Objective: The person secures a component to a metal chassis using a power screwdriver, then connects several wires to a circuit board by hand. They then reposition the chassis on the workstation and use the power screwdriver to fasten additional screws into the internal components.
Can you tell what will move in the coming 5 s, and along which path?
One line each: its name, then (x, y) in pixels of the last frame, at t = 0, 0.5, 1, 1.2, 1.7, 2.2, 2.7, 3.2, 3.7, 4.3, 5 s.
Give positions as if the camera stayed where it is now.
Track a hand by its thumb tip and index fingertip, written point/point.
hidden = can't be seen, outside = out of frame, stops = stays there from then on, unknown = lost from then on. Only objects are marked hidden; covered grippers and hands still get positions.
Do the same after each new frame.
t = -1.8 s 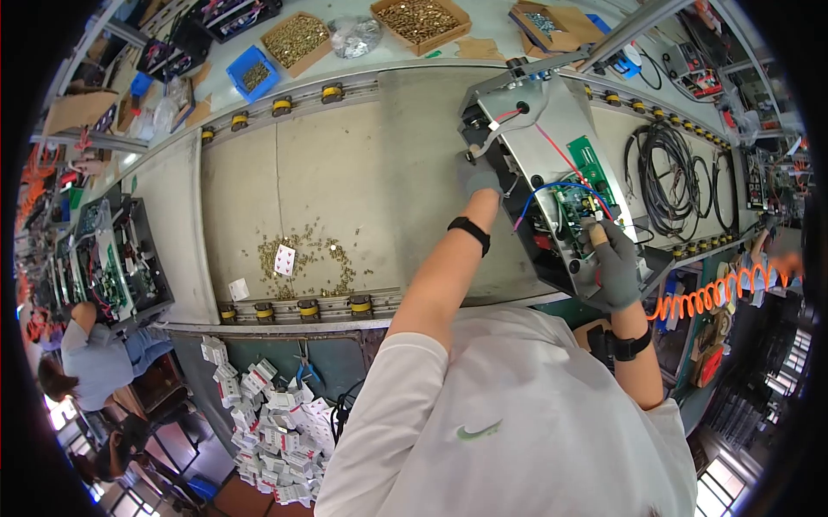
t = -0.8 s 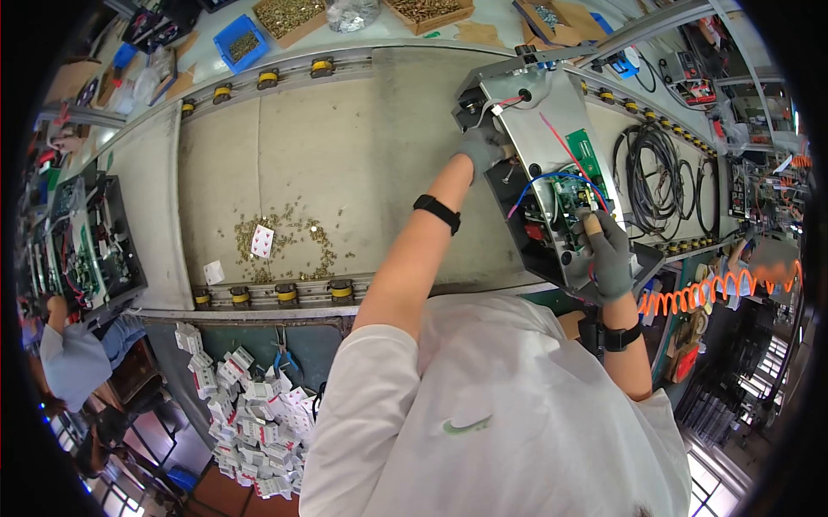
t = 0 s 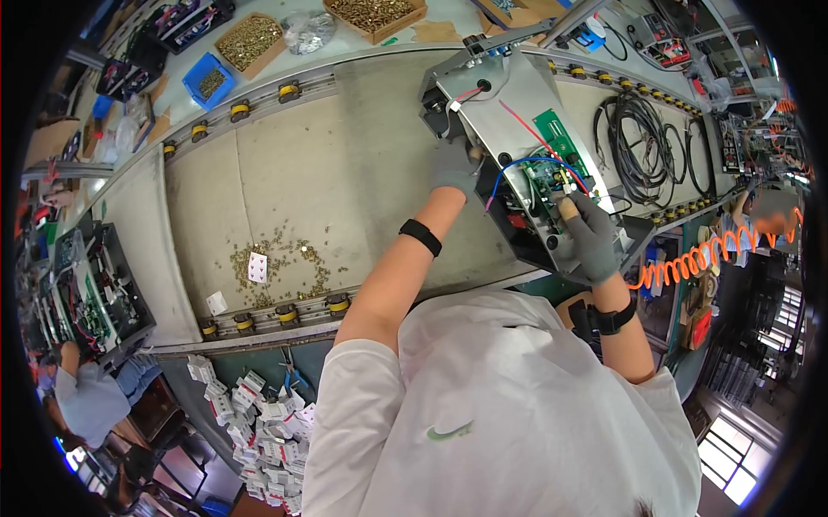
left hand: (474, 155)/(463, 144) (467, 154)/(468, 139) (470, 151)/(470, 133) (469, 146)/(465, 119) (468, 164)/(458, 158) (480, 170)/(489, 162) (495, 179)/(499, 180) (486, 176)/(492, 169) (483, 172)/(487, 164) (489, 158)/(475, 147) (527, 105)/(524, 95)
right hand: (565, 207)/(554, 203) (565, 207)/(551, 205) (555, 210)/(546, 216) (556, 210)/(549, 219) (555, 210)/(550, 216) (548, 201)/(544, 204) (533, 195)/(531, 200) (537, 195)/(533, 199) (540, 196)/(535, 201) (532, 196)/(531, 194) (562, 225)/(561, 214)

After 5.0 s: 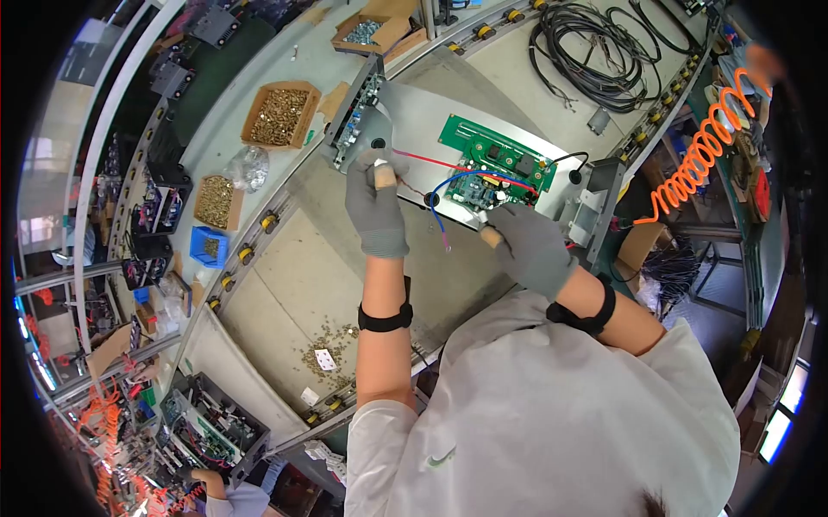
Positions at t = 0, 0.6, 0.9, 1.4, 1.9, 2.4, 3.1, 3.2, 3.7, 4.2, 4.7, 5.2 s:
metal chassis with circuit boards: (463, 162) (464, 158) (464, 157) (464, 157) (456, 163) (443, 170) (436, 178) (435, 179) (442, 175) (442, 175) (444, 175) (451, 175)
left hand: (386, 163)/(382, 151) (436, 199)/(431, 185) (456, 213)/(453, 202) (450, 193)/(444, 184) (446, 204)/(435, 199) (428, 198)/(425, 180) (428, 192)/(425, 178) (426, 190)/(423, 176) (445, 202)/(444, 196) (450, 201)/(443, 196) (464, 207)/(452, 208) (454, 200)/(451, 200)
right hand: (495, 236)/(493, 223) (502, 214)/(503, 212) (490, 219)/(489, 215) (476, 210)/(472, 200) (454, 209)/(458, 201) (462, 188)/(465, 180) (454, 185)/(461, 179) (455, 185)/(463, 175) (462, 228)/(446, 215) (450, 200)/(451, 194) (484, 154)/(480, 149) (457, 178)/(459, 170)

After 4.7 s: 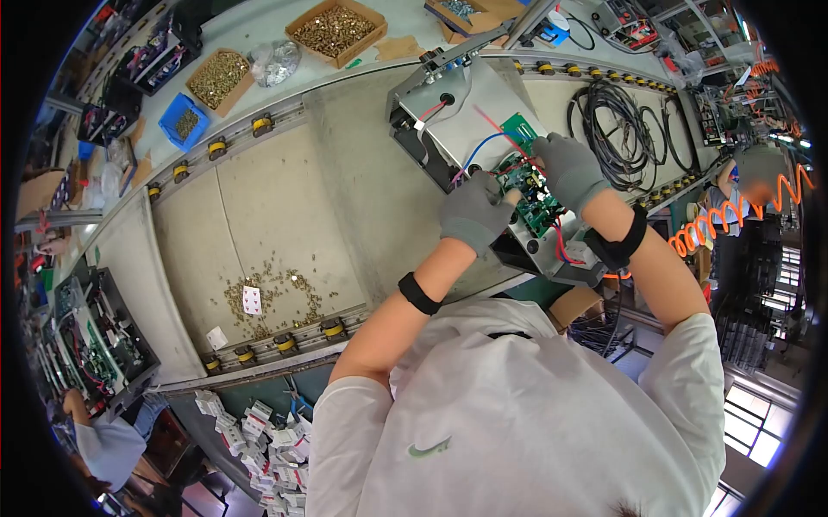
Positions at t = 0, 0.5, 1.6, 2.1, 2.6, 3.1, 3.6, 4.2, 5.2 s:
left hand: (509, 195)/(494, 192) (496, 187)/(488, 186) (495, 187)/(489, 184) (498, 187)/(492, 187) (498, 187)/(493, 187) (497, 186)/(496, 184) (450, 199)/(451, 199) (427, 175)/(405, 162) (416, 131)/(405, 110)
right hand: (544, 161)/(540, 155) (516, 168)/(516, 163) (514, 181)/(519, 174) (514, 175)/(516, 167) (513, 176)/(521, 167) (506, 177)/(511, 166) (512, 180)/(498, 176) (614, 221)/(616, 198) (629, 234)/(627, 211)

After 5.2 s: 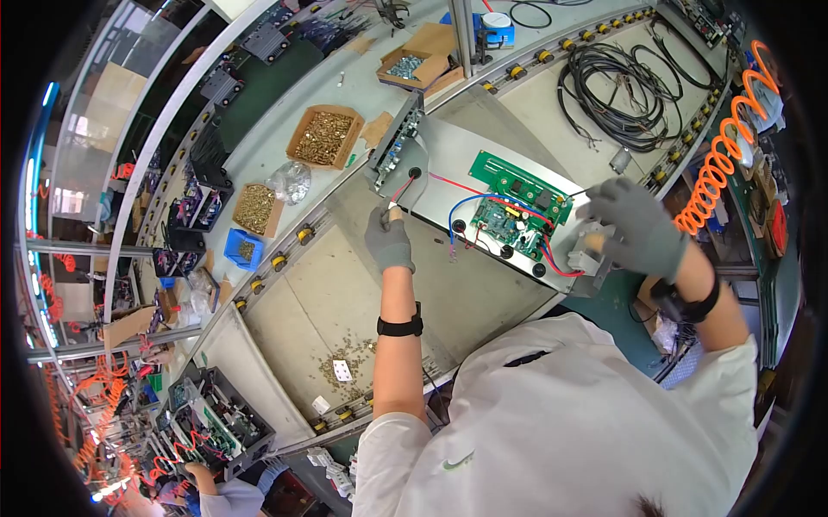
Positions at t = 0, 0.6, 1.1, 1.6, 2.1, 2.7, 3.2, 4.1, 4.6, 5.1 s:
grey ribbon cable: (414, 200) (414, 200) (414, 200) (414, 200) (414, 200) (429, 193) (416, 199) (413, 184) (441, 185) (448, 179)
red and blue wire pair: (485, 195) (485, 195) (485, 195) (485, 195) (485, 195) (530, 243) (471, 242) (471, 242) (460, 237) (441, 239)
left hand: (399, 212)/(385, 199) (406, 203)/(397, 196) (391, 187)/(365, 182) (395, 191)/(367, 181) (415, 219)/(392, 213) (437, 227)/(439, 216) (414, 227)/(407, 223) (435, 220)/(437, 214) (453, 226)/(457, 221) (500, 245)/(482, 235)
right hand: (599, 235)/(591, 211) (421, 199)/(412, 194) (404, 177)/(413, 186) (399, 177)/(401, 183) (424, 174)/(434, 160) (527, 291)/(517, 285) (478, 214)/(478, 212) (457, 214)/(453, 202) (495, 236)/(493, 243) (498, 230)/(486, 233)

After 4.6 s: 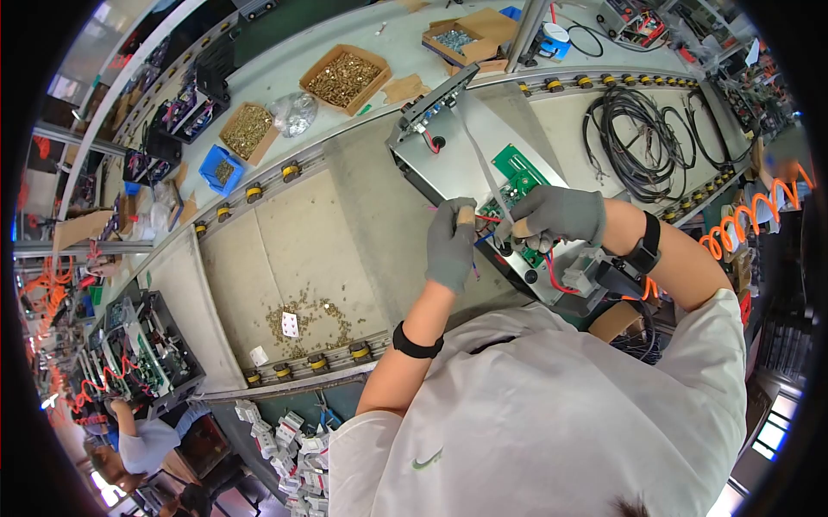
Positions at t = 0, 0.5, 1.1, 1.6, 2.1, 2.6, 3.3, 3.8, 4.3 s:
grey ribbon cable: (484, 163) (495, 159) (484, 165) (488, 159) (475, 152) (467, 157) (443, 136) stops
red and blue wire pair: (485, 221) (475, 216) (475, 216) (475, 216) (512, 231) (511, 232) (506, 221) (471, 123) (471, 123)
left hand: (471, 207)/(473, 203) (518, 241)/(503, 225) (520, 246)/(506, 228) (501, 242)/(489, 235) (495, 244)/(484, 218) (493, 242)/(483, 221) (477, 228)/(471, 204) (408, 199)/(399, 185) (411, 180)/(422, 180)
right hand: (518, 231)/(509, 237) (522, 226)/(505, 225) (518, 239)/(509, 239) (517, 230)/(509, 233) (502, 197)/(499, 190) (505, 193)/(496, 187) (615, 201)/(609, 175) (581, 299)/(630, 254) (587, 294)/(615, 266)

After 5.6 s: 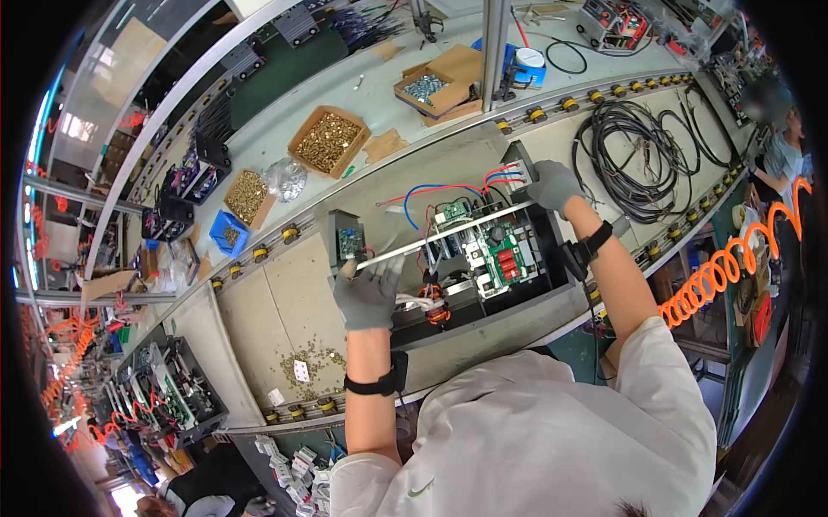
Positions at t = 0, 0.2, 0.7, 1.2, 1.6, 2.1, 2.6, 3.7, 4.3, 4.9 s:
red and blue wire pair: (440, 187) (440, 187) (440, 187) (440, 187) (440, 187) (440, 187) (440, 181) (455, 160) (456, 147) (466, 174)
left hand: (349, 259)/(371, 252) (365, 250)/(375, 245) (439, 280)/(425, 268) (445, 305)/(443, 278) (448, 301)/(439, 274) (417, 269)/(407, 248) (466, 191)/(460, 202) (461, 160)/(458, 154) (469, 199)/(447, 178) (531, 228)/(531, 228)
right hand: (532, 187)/(535, 176) (528, 182)/(532, 172) (546, 239)/(550, 215) (535, 261)/(541, 233) (531, 242)/(538, 210) (537, 218)/(547, 199) (543, 220)/(547, 205) (475, 170)/(479, 158) (440, 140)/(447, 145) (493, 168)/(487, 167)

